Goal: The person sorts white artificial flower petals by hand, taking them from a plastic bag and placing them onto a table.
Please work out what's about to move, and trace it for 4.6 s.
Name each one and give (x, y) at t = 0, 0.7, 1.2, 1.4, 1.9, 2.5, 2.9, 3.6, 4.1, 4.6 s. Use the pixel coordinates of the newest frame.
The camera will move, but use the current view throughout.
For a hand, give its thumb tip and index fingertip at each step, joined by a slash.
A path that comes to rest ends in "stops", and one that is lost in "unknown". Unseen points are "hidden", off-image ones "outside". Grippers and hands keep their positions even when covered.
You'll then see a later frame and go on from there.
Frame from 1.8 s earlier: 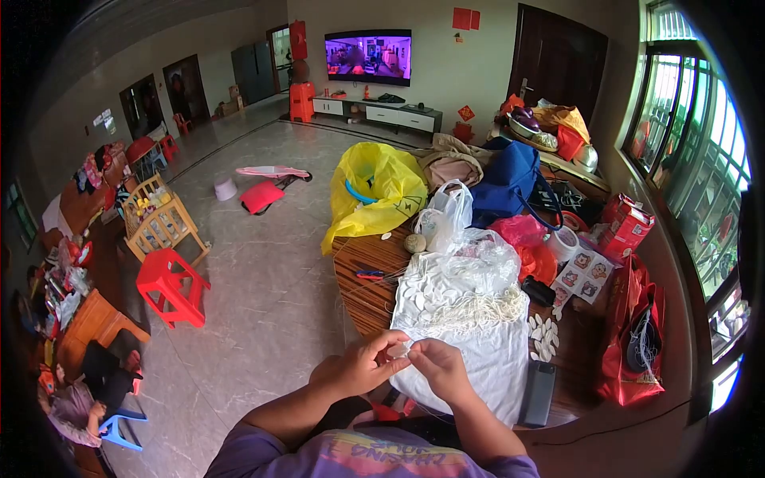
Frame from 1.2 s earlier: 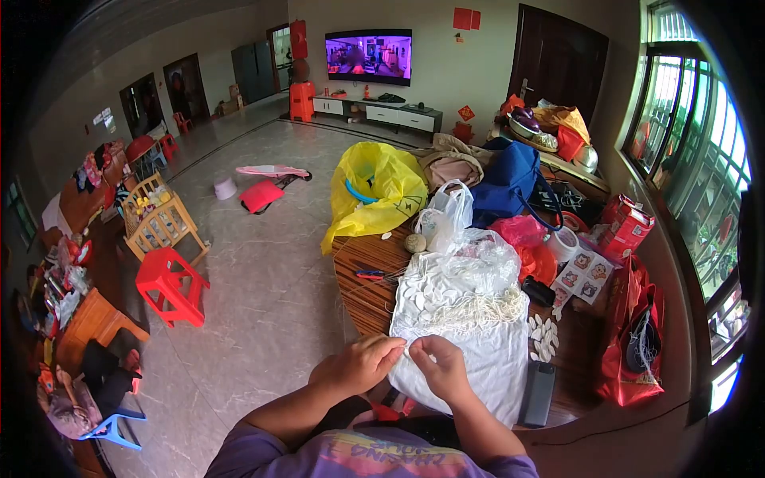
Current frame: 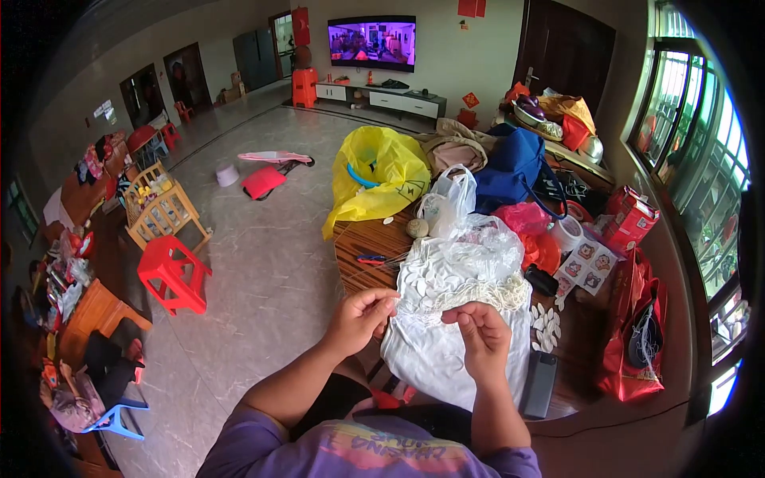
white fabric petal: (393, 306) (406, 304) (409, 303) (410, 303) (413, 307) (414, 312) (413, 305) hidden hidden hidden
left hand: (390, 303)/(398, 299) (406, 305)/(410, 294) (409, 306)/(412, 296) (409, 308)/(412, 296) (409, 308)/(414, 301) (412, 313)/(418, 309) (412, 309)/(414, 302) (412, 307)/(411, 304) (409, 310)/(408, 304) (407, 317)/(409, 308)
right hand: (462, 318)/(461, 310) (415, 319)/(415, 317) (418, 318)/(416, 317) (419, 318)/(417, 317) (418, 318)/(417, 318) (417, 318)/(418, 315) (423, 325)/(431, 315) (380, 362)/(365, 346) (407, 342)/(413, 334) (424, 326)/(427, 325)

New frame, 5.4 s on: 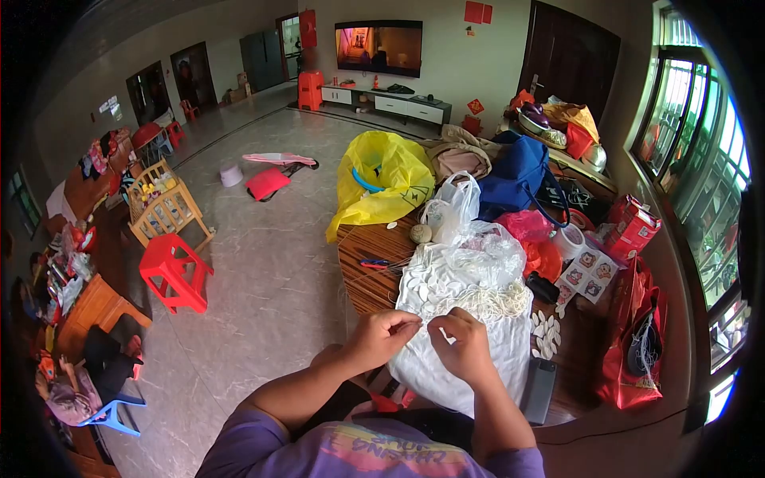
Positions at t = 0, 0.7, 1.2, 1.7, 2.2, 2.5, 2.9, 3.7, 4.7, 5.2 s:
white fabric petal: hidden hidden hidden hidden hidden hidden hidden (167, 276) (223, 247) hidden
needle with thin white thread: (424, 324) hidden hidden hidden (427, 319) (452, 300) (435, 355) (420, 383) hidden hidden
left hand: (418, 329)/(419, 322) (419, 325)/(424, 324) (416, 324)/(422, 323) (413, 331)/(415, 323) (399, 323)/(399, 318) (276, 266)/(275, 262) (178, 268)/(178, 265) (164, 271)/(167, 267) (221, 246)/(224, 248) (314, 265)/(322, 257)
right hand: (435, 329)/(435, 328) (425, 342)/(425, 335) (423, 340)/(427, 337) (420, 328)/(428, 322) (459, 309)/(460, 310) (627, 308)/(623, 299) (696, 364)/(696, 355) (699, 374)/(702, 375) (698, 337)/(703, 331) (527, 315)/(532, 311)

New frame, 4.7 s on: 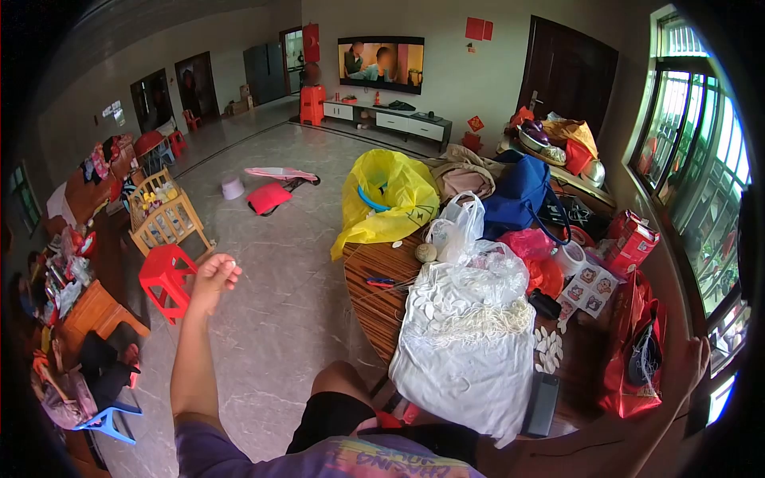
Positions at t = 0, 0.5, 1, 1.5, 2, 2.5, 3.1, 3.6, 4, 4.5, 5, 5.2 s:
white fabric petal: (232, 263) hidden hidden hidden hidden hidden hidden hidden hidden (394, 315) hidden hidden
left hand: (230, 263)/(233, 264) (328, 284)/(336, 277) (404, 318)/(408, 306) (410, 327)/(415, 314) (410, 323)/(415, 314) (413, 326)/(418, 318) (414, 332)/(421, 329) (416, 330)/(419, 323) (410, 321)/(411, 312) (407, 319)/(407, 312) (414, 326)/(417, 316) (412, 324)/(415, 315)
right hand: (697, 344)/(701, 338) (535, 332)/(541, 328) (407, 340)/(410, 332) (420, 329)/(421, 327) (418, 329)/(421, 323) (419, 326)/(422, 322) (422, 323)/(423, 322) (420, 322)/(425, 315) (433, 326)/(434, 321) (429, 324)/(430, 321) (423, 321)/(429, 314) (423, 319)/(429, 315)

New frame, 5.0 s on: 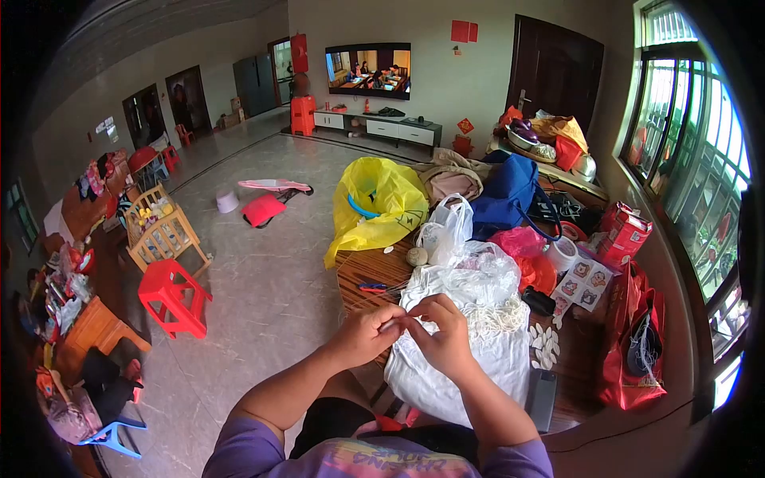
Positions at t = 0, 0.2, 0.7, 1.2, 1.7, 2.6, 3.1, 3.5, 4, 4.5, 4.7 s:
white fabric petal: hidden hidden hidden hidden (182, 301) (176, 312) (178, 311) (198, 306) (229, 310) (274, 327) (296, 334)
left hand: (401, 327)/(403, 318) (400, 326)/(402, 317) (289, 291)/(287, 288) (182, 305)/(182, 304) (186, 297)/(185, 296) (179, 307)/(177, 305) (182, 307)/(180, 306) (204, 306)/(203, 306) (238, 312)/(235, 311) (306, 329)/(304, 329) (332, 337)/(328, 337)
right hand: (409, 322)/(415, 315) (409, 320)/(414, 315) (574, 284)/(564, 279) (687, 321)/(688, 313) (695, 325)/(706, 315) (707, 324)/(707, 318) (697, 308)/(699, 303) (640, 272)/(642, 264) (516, 290)/(516, 288) (476, 321)/(480, 310) (493, 332)/(499, 317)

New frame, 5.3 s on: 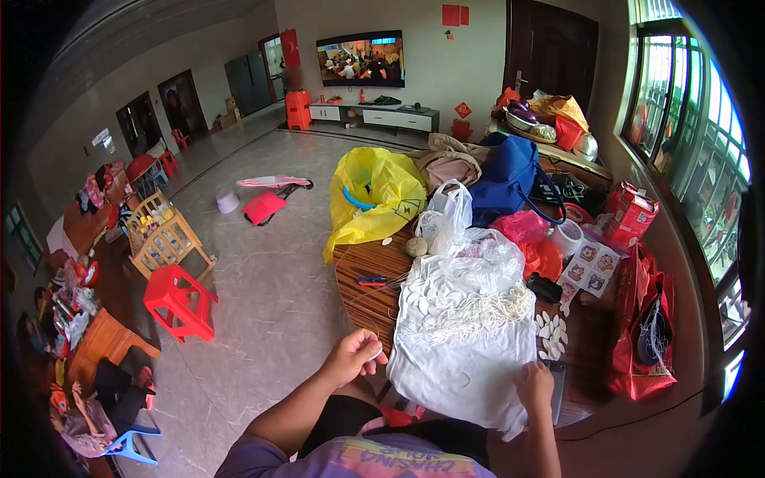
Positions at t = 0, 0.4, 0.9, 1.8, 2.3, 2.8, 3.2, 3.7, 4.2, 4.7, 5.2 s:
white fabric petal: (375, 353) (384, 357) (391, 357) (397, 353) (397, 354) (399, 352) (404, 353) (405, 353) (409, 353) (402, 353) (403, 358)
dark smartphone: (555, 388) (555, 388) (555, 388) (555, 388) (555, 388) (555, 388) (555, 388) (555, 388) (548, 384) (550, 377) (578, 375)
left hand: (379, 342)/(378, 348) (388, 345)/(386, 350) (393, 346)/(392, 352) (399, 346)/(399, 351) (398, 344)/(400, 350) (400, 342)/(401, 349) (404, 343)/(405, 349) (407, 341)/(408, 347) (411, 341)/(412, 349) (404, 342)/(403, 348) (402, 345)/(402, 350)
right hand: (520, 375)/(527, 372) (518, 376)/(524, 372) (502, 375)/(508, 371) (527, 375)/(536, 362) (526, 377)/(535, 363) (509, 381)/(516, 371) (506, 384)/(510, 379) (536, 384)/(540, 380) (549, 384)/(559, 375) (544, 384)/(567, 369) (572, 378)/(590, 363)

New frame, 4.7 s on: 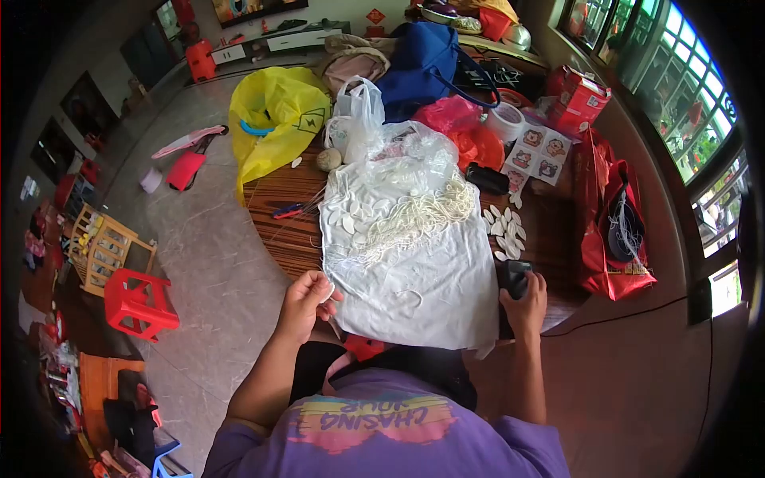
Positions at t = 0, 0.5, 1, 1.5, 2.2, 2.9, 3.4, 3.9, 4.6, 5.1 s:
dark smartphone: (514, 284) (546, 278) (547, 289) (547, 296) stops
left hand: (325, 279)/(328, 285) (325, 282)/(328, 288) (333, 290)/(337, 295) (375, 319)/(375, 318) (374, 320)/(375, 316) stops
right hand: (508, 292)/(532, 272) (539, 280)/(557, 262) (527, 270)/(538, 254) (375, 320)/(367, 299) (388, 314)/(390, 311) (385, 313)/(389, 311) stops

